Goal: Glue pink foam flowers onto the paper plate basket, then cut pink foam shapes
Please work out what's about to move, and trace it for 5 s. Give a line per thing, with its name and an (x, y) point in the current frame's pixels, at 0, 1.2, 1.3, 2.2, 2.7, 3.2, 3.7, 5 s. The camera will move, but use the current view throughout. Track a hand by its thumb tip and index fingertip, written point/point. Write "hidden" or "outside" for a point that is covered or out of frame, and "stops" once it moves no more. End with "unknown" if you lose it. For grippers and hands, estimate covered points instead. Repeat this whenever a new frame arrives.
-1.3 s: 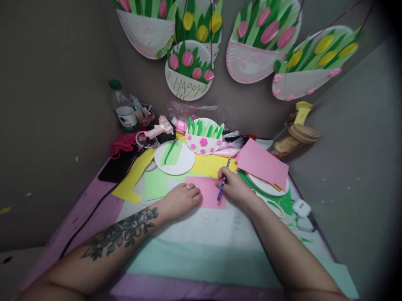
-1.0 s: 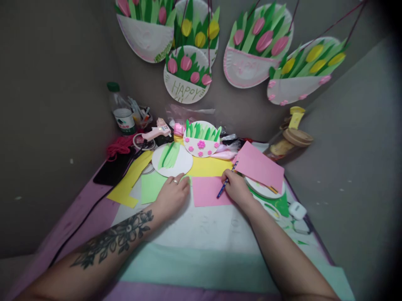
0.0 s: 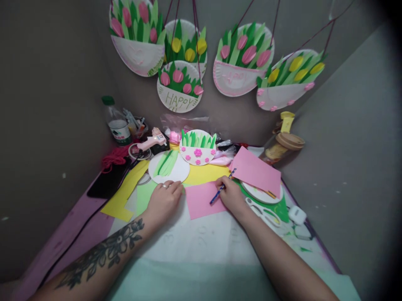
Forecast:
small pink foam sheet: (206, 201) (200, 214) (199, 215) (196, 220) (194, 223) (198, 222) stops
blue patterned pencil: (222, 187) (213, 197) (213, 197) (210, 197) (223, 192) (239, 216) (218, 202) (241, 224)
left hand: (179, 194)/(183, 189) (196, 223)/(193, 222) (198, 232)/(195, 231) (197, 228)/(196, 224) (198, 243)/(196, 226) unknown
right hand: (221, 187)/(217, 187) (213, 198)/(210, 197) (214, 199)/(210, 198) (205, 197)/(205, 200) (222, 193)/(219, 192) (234, 207)/(230, 205) (214, 201)/(218, 200) (213, 215)/(213, 215)

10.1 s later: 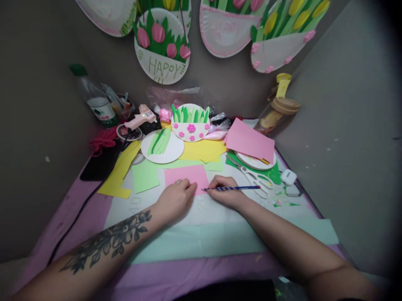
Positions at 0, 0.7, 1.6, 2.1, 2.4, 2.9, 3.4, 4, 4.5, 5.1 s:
right hand: (209, 191)/(211, 192) (209, 190)/(211, 191) (213, 192)/(215, 193) (211, 186)/(215, 188) (210, 184)/(212, 186) (208, 189)/(211, 191) (214, 187)/(217, 189) (211, 184)/(213, 186) (214, 186)/(217, 188) (218, 190)/(221, 192)

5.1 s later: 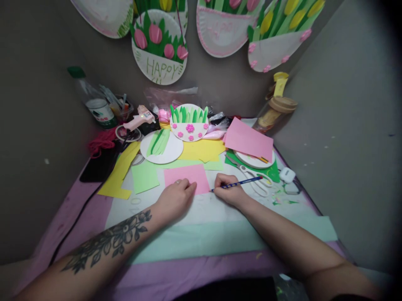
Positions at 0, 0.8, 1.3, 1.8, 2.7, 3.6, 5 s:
left hand: (194, 192)/(195, 187) (194, 193)/(196, 187) (195, 193)/(197, 187) (195, 192)/(196, 188) (195, 193)/(197, 188) (195, 193)/(197, 187) (236, 280)/(247, 279)
right hand: (217, 190)/(220, 191) (210, 183)/(212, 186) (210, 183)/(212, 186) (214, 184)/(216, 186) (215, 188)/(219, 190) (209, 188)/(211, 190) (213, 177)/(213, 182)

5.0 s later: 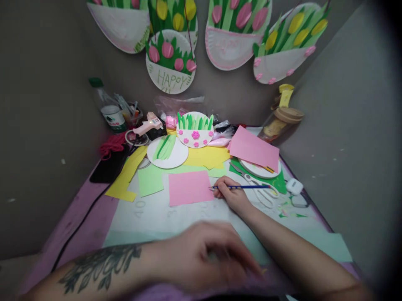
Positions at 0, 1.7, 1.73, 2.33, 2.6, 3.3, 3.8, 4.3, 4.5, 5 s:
left hand: (238, 289)/(250, 290) (222, 228)/(221, 227) (222, 228)/(221, 227) (200, 195)/(201, 189) stops
right hand: (217, 183)/(217, 188) (214, 187)/(217, 188) (214, 186)/(217, 187) (214, 189)/(211, 189) (215, 189)/(213, 189) (214, 188)/(212, 189) (218, 189)/(217, 190) (217, 188)/(214, 189) (220, 190)/(218, 191) (220, 193)/(220, 194)

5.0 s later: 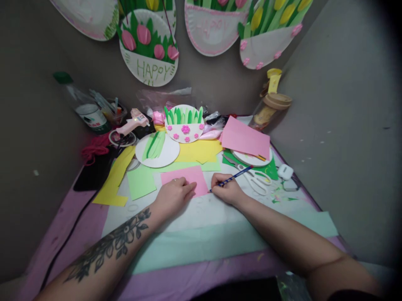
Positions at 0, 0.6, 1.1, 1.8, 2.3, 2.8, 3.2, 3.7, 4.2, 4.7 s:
small pink foam sheet: (183, 183) (183, 183) (184, 183) (186, 184) (191, 170) (185, 172) (169, 164) (160, 160) (153, 157) (145, 158)
blue patterned pencil: (231, 179) (236, 177) (226, 184) (218, 184) (223, 188) (222, 189) (200, 188) stops
white-handled scissors: (250, 174) (250, 174) (250, 174) (250, 174) (250, 174) (250, 174) (250, 174) (249, 176) (250, 173) (215, 188)
left hand: (194, 192)/(194, 187) (193, 192)/(194, 186) (191, 198)/(189, 188) (176, 200)/(169, 191) (178, 185)/(169, 171) (185, 190)/(181, 190) (171, 179)/(167, 190) (165, 177)/(163, 181) (159, 177)/(158, 182) (152, 179)/(153, 190)
right hand: (215, 188)/(215, 190) (212, 179)/(208, 178) (212, 179)/(213, 178) (206, 186)/(211, 181) (214, 179)/(220, 179) (211, 178)/(217, 178) (216, 176)/(205, 162) (258, 179)/(258, 178) (252, 181)/(254, 181) (214, 213)/(210, 200)

